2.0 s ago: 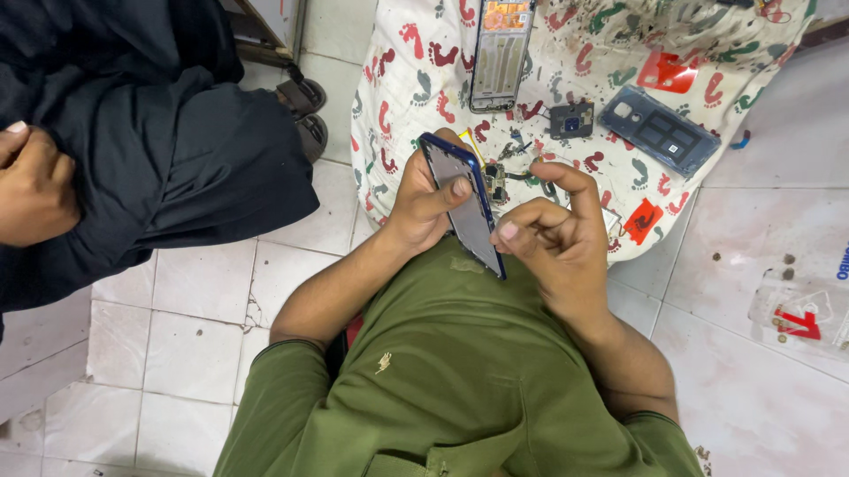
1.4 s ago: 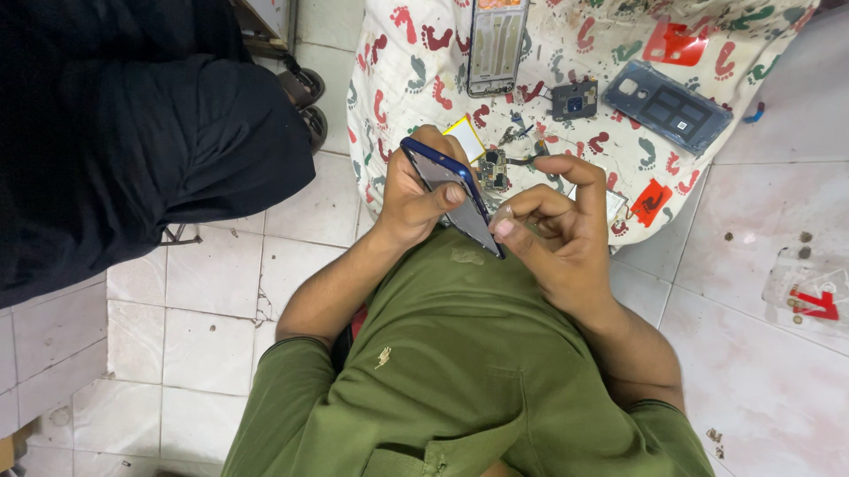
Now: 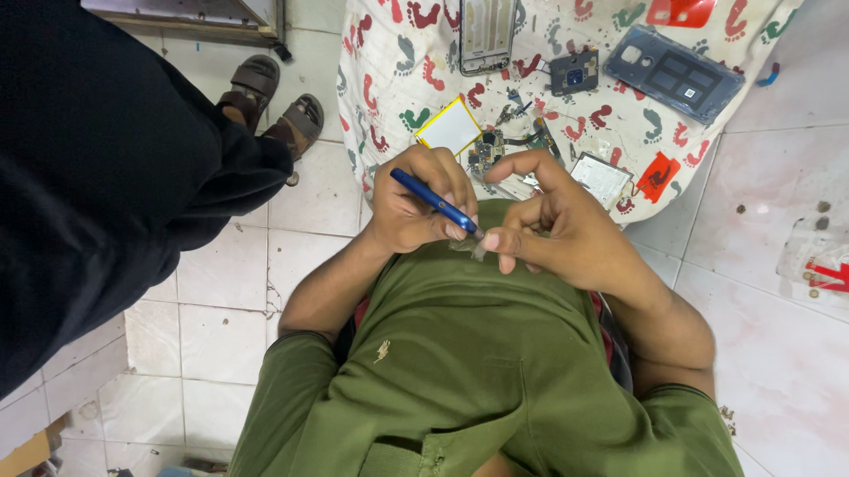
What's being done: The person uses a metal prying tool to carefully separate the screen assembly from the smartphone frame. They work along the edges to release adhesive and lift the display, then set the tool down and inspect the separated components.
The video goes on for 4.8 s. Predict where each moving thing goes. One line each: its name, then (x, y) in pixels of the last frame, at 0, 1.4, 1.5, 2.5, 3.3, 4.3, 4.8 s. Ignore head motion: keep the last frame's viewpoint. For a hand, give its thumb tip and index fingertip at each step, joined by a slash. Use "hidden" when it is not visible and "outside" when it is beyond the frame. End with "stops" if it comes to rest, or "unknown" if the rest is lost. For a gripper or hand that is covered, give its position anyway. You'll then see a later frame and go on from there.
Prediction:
blue smartphone frame: (435, 204) (451, 194) (449, 196) (468, 209) (472, 170) (479, 156) (478, 158)
small thin metal prying blade: (479, 248) (508, 217) (504, 213) hidden hidden hidden hidden
left hand: (463, 231)/(442, 197) (469, 196)/(444, 175) (474, 200)/(446, 181) (486, 208)/(464, 199) (457, 140)/(432, 83) (478, 183)/(452, 94) (481, 185)/(449, 96)
right hand: (492, 240)/(497, 182) (511, 215)/(523, 206) (508, 213)/(521, 209) (509, 194)/(525, 188) (489, 214)/(503, 177) (494, 210)/(501, 192) (494, 212)/(501, 194)

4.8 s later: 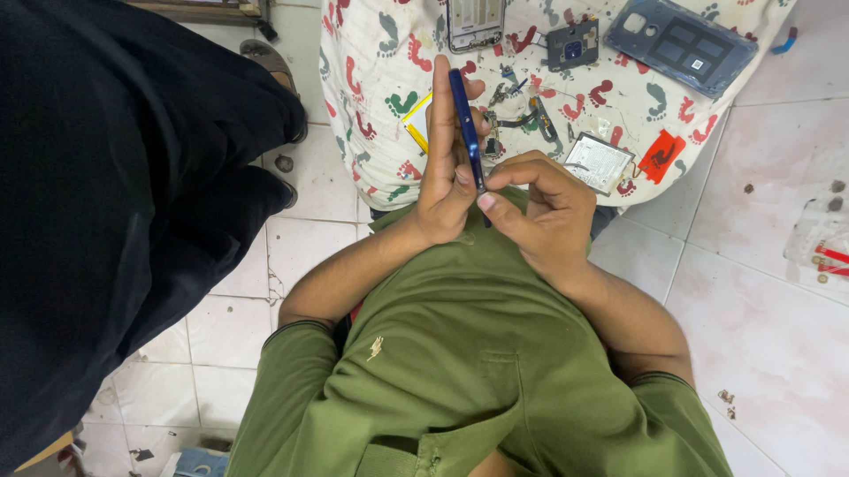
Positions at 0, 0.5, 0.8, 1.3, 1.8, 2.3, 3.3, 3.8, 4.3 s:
blue smartphone frame: (468, 140) (468, 142) (465, 140) (463, 138) (467, 148) (444, 148) (422, 165) (430, 161) (399, 153)
left hand: (470, 171)/(436, 72) (470, 175)/(435, 76) (465, 174)/(438, 74) (465, 172)/(436, 78) (420, 109)/(491, 77) (383, 92)/(461, 59) (381, 133)/(403, 128) (387, 130)/(405, 118) (347, 123)/(367, 95)
right hand: (486, 198)/(493, 180) (485, 198)/(494, 181) (481, 203)/(490, 185) (477, 202)/(487, 185) (473, 195)/(476, 171) (557, 112)/(563, 105) (573, 121)/(579, 117) (566, 126)/(572, 121) (580, 105)/(586, 98)

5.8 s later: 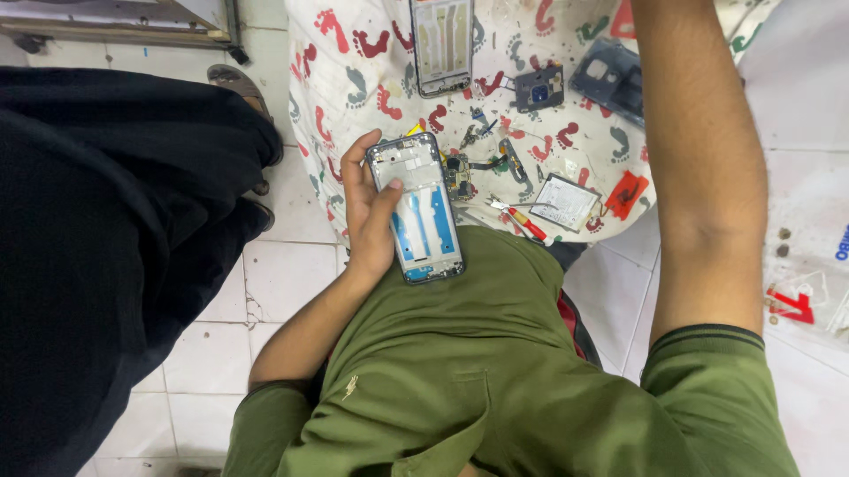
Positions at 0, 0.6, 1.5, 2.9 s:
blue smartphone frame: (415, 208) (416, 229) (420, 202) (394, 182)
black phone display with orange flex cable: hidden hidden (559, 231) (471, 224)
left hand: (403, 179)/(379, 117) (439, 205)/(414, 134) (425, 204)/(402, 117) (397, 159)/(344, 116)
right hand: outside outside (598, 241)/(517, 179) (457, 254)/(488, 151)

